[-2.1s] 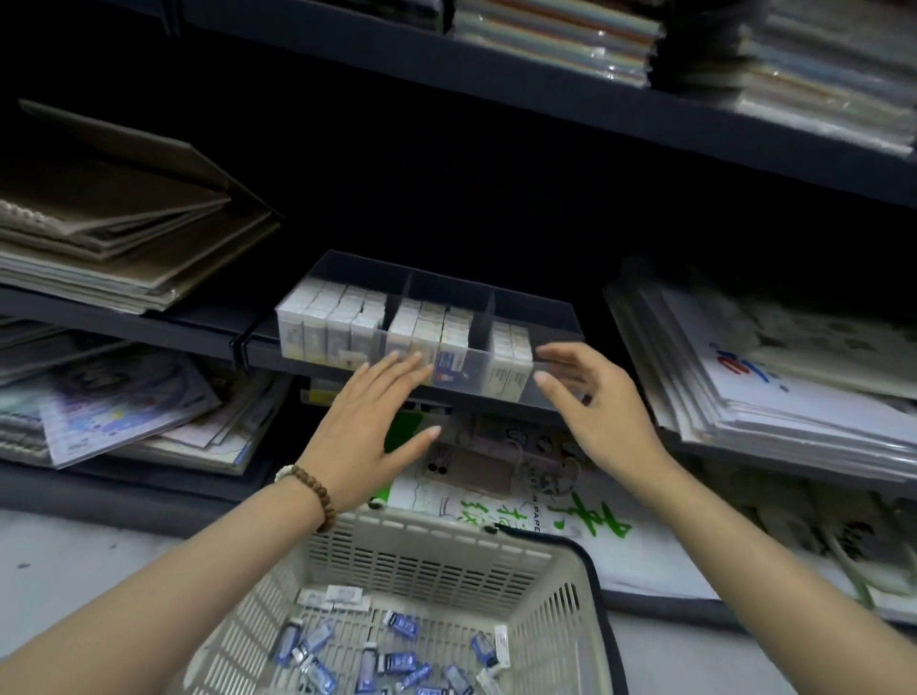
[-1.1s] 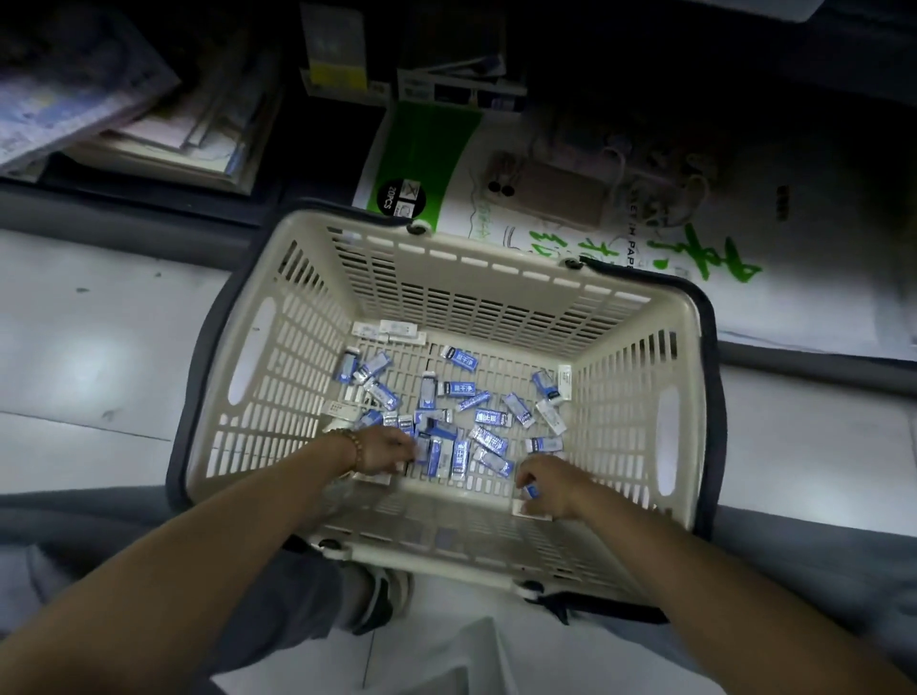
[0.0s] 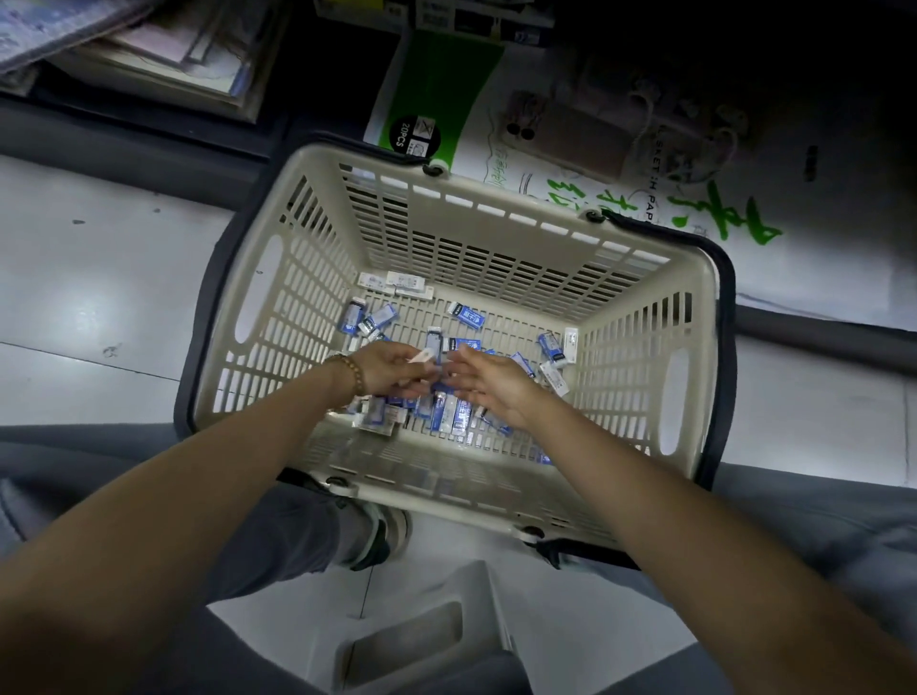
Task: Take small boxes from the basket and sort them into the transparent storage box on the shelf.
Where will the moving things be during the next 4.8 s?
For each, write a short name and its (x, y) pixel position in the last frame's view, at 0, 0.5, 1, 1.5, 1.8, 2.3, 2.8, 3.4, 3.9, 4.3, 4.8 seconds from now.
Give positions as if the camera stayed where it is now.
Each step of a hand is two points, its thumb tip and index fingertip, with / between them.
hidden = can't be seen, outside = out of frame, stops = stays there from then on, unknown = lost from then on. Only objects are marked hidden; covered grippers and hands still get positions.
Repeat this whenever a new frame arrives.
small white box: (421, 357) (381, 370) (378, 326) (327, 300) (332, 290) (333, 288) (409, 170) (604, 8) outside outside outside
small white box: hidden (446, 433) (425, 322) (364, 313) (367, 298) (367, 297) (424, 220) (602, 64) (665, 10) outside outside
small white box: hidden hidden (392, 417) (392, 417) (391, 417) (380, 414) (519, 225) (670, 47) (680, 4) outside outside
left hand: (432, 365)/(434, 368) (387, 367)/(392, 376) (393, 326)/(387, 330) (354, 302)/(320, 300) (355, 288)/(325, 288) (357, 287)/(322, 284) (429, 196)/(430, 199) outside/(637, 64) outside/(704, 37) outside outside
right hand: (453, 354)/(441, 362) (446, 439)/(451, 411) (442, 318)/(441, 310) (387, 391)/(395, 394) (375, 426)/(389, 407) (381, 427)/(389, 410) (534, 248)/(531, 224) outside outside outside unknown

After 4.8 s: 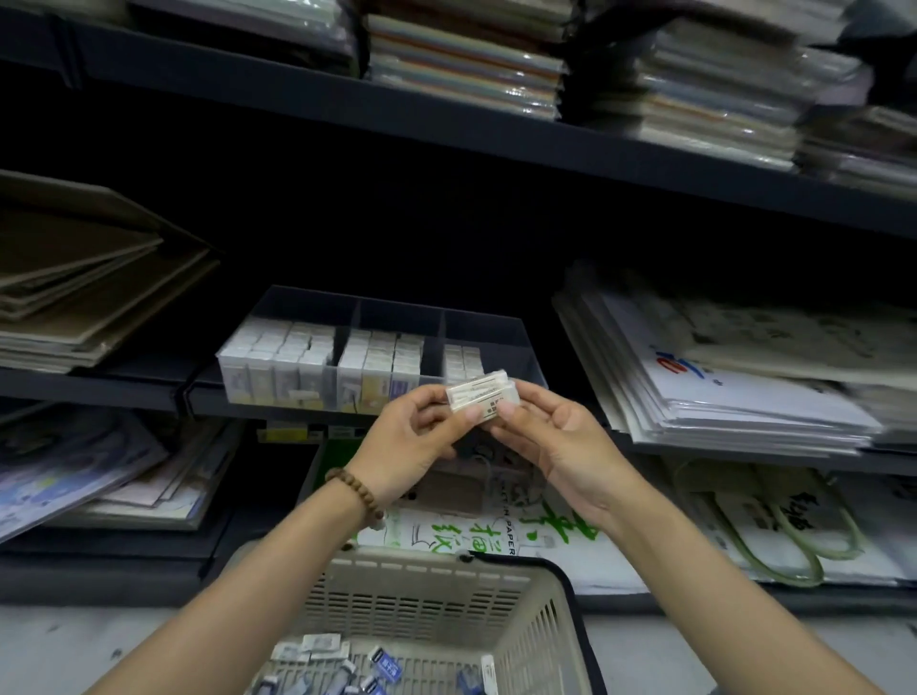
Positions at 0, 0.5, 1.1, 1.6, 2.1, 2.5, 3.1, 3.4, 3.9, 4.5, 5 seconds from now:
small white box: (480, 388) (508, 362) (490, 368) stops
small white box: (483, 396) (508, 362) (490, 368) hidden hidden hidden hidden hidden hidden hidden hidden
small white box: (487, 404) (508, 364) (490, 370) hidden hidden hidden hidden hidden hidden hidden hidden
small white box: (321, 642) (321, 642) (321, 642) (321, 642) (321, 642) (321, 642) (324, 649) (333, 647) (387, 669) (413, 576) (466, 482)
small white box: (288, 652) (288, 652) (288, 652) (288, 652) (288, 652) (291, 655) (295, 659) (297, 661) (305, 648) (396, 579) (379, 513)
left hand: (479, 412)/(477, 393) (383, 359)/(377, 338) (387, 377)/(386, 346) (371, 435)/(376, 402) (309, 675)/(305, 672) (315, 661)/(303, 628) (314, 672)/(302, 646) (289, 675)/(301, 649) (311, 640)/(302, 649) (419, 599)/(423, 577) (400, 477)/(401, 492)
right hand: (500, 403)/(490, 380) (507, 364)/(516, 336) (479, 371)/(497, 371) (507, 376)/(496, 357) (427, 685)/(423, 683) (350, 663)/(361, 656) (331, 643)/(343, 648) (336, 650)/(340, 654) (395, 676)/(393, 676) (415, 574)/(407, 572) (479, 492)/(479, 491)

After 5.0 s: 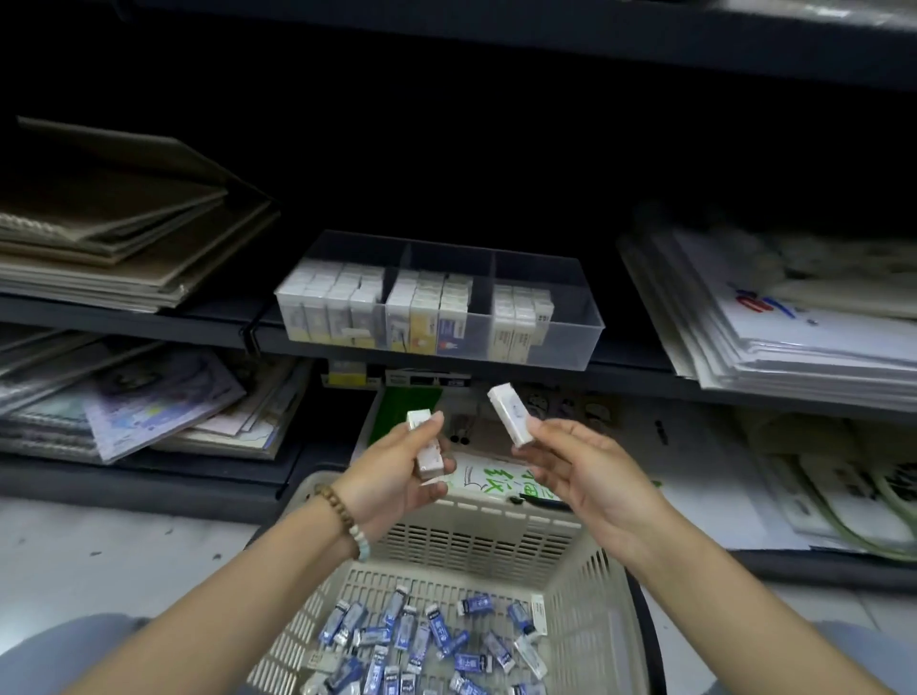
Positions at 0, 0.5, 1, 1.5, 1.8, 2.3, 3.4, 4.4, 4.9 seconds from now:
small white box: (510, 414) (461, 435) (476, 442) (481, 423) (501, 403) (572, 289) (545, 327) (542, 340) hidden
small white box: (426, 443) (448, 432) (469, 436) (482, 413) (501, 394) (573, 291) (546, 321) (542, 324) hidden
left hand: (446, 410)/(448, 425) (466, 420)/(472, 428) (492, 438)/(497, 407) (470, 403)/(494, 399) (486, 379)/(507, 375) (450, 341)/(427, 282) (449, 341)/(429, 287) (426, 534)/(426, 485) (396, 661)/(388, 662)
right hand: (525, 427)/(525, 426) (484, 451)/(470, 445) (497, 422)/(484, 406) (497, 423)/(487, 401) (512, 401)/(502, 378) (575, 281)/(567, 282) (543, 312)/(549, 305) (505, 510)/(495, 485) (498, 651)/(534, 605)

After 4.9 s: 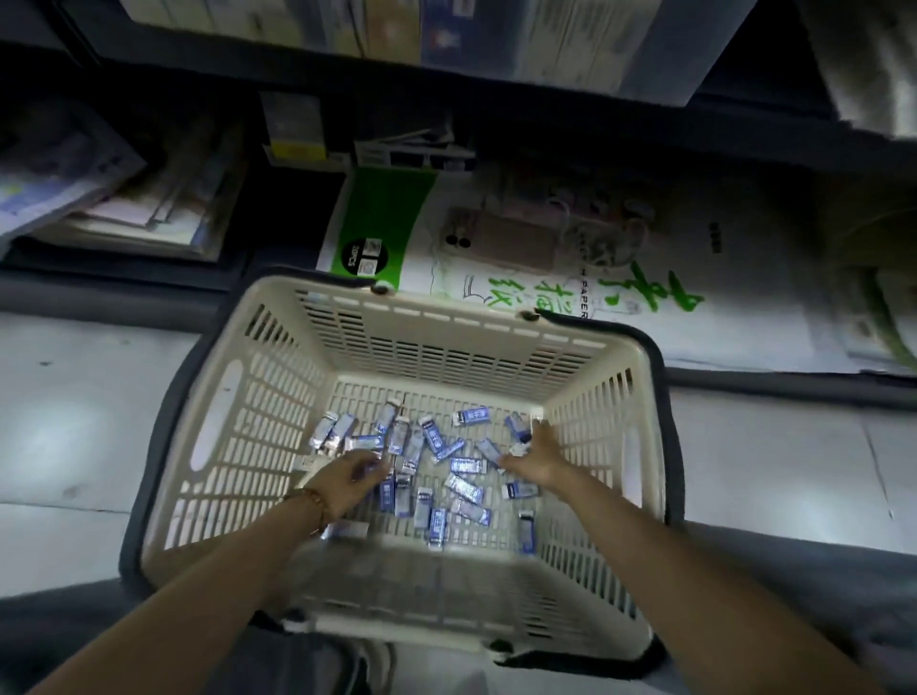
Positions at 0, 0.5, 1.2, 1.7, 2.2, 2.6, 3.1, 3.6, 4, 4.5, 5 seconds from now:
small white box: (537, 420) (510, 479) (442, 442) (365, 439) (364, 433) (327, 395) (160, 400) (190, 391) (322, 254) (476, 171) (527, 108)
small white box: (547, 506) (547, 506) (491, 460) (466, 439) (455, 440) (243, 433) outside outside hidden hidden hidden
small white box: (350, 529) (350, 529) (350, 529) (350, 529) (350, 529) (350, 529) (351, 531) (359, 512) (552, 256) (582, 172) (534, 168)
left hand: (387, 468)/(380, 466) (400, 448)/(399, 456) (441, 455)/(437, 453) (356, 445)/(361, 433) (360, 421)/(364, 416) (336, 359)/(352, 370) (184, 364)/(203, 363) (224, 354)/(244, 358) (373, 222)/(394, 253) (469, 147)/(510, 178) (556, 202)/(538, 162)
right hand: (493, 458)/(533, 416) (500, 489)/(509, 467) (443, 428)/(443, 427) (469, 457)/(484, 443) (476, 445)/(482, 436) (358, 398)/(357, 383) (345, 536)/(356, 520) (368, 522)/(365, 506) (541, 237)/(518, 248) (583, 137)/(572, 117) (564, 153)/(554, 127)

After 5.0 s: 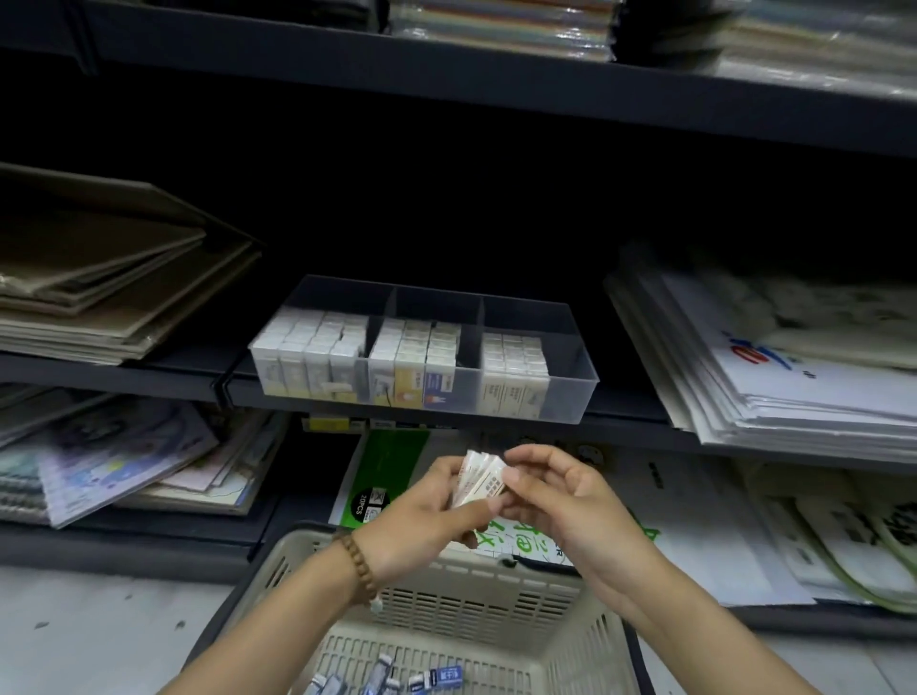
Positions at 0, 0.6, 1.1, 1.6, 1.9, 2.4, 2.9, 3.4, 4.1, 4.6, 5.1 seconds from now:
small white box: (474, 479) (477, 450) (509, 423) (506, 428) (524, 402) (566, 352) (558, 359) (555, 357) (555, 344) hidden hidden
small white box: (479, 481) (480, 458) (510, 426) (508, 434) (525, 407) (566, 352) (558, 359) (555, 357) (556, 349) hidden hidden
small white box: (487, 483) (488, 467) (510, 434) (511, 446) (526, 413) (565, 355) (558, 362) (555, 361) (556, 354) hidden hidden
left hand: (501, 502)/(492, 470) (472, 486)/(474, 455) (505, 460)/(495, 415) (506, 476)/(497, 423) (515, 437)/(512, 390) (434, 361)/(409, 322) (428, 376)/(420, 335) (422, 399)/(411, 340) (355, 694)/(343, 648) outside (310, 597)/(301, 599)
right hand: (502, 475)/(497, 458) (508, 484)/(493, 449) (529, 432)/(511, 412) (529, 449)/(520, 421) (546, 410)/(527, 390) (562, 342)/(566, 315) (553, 350)/(564, 335) (544, 352)/(560, 336) (477, 693)/(479, 683) outside outside

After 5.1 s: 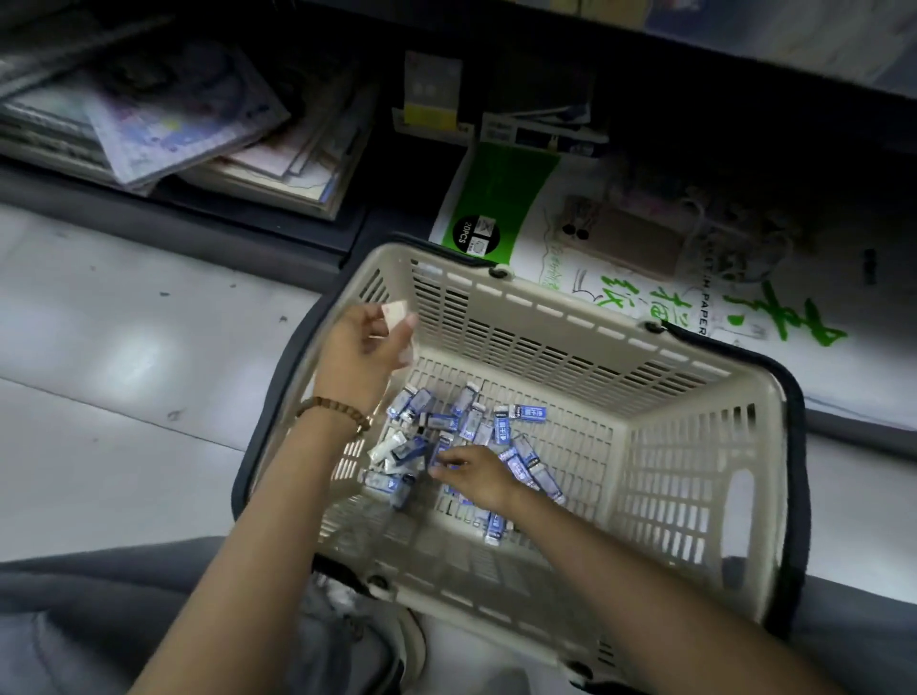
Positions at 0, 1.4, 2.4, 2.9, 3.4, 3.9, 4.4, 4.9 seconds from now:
small white box: (397, 324) (239, 360) (243, 347) (262, 344) (464, 254) outside outside outside
small white box: (404, 464) (390, 484) (246, 349) (265, 345) (473, 259) outside outside outside
small white box: (387, 446) (387, 446) (387, 446) (370, 452) (556, 305) outside outside outside
left hand: (414, 314)/(402, 315) (258, 339)/(241, 356) (244, 339)/(267, 333) (258, 338)/(280, 330) (467, 247)/(499, 250) outside outside outside
right hand: (429, 469)/(432, 465) (397, 488)/(404, 486) (388, 428)/(394, 421) (362, 459)/(374, 449) (588, 273)/(563, 260) outside outside outside

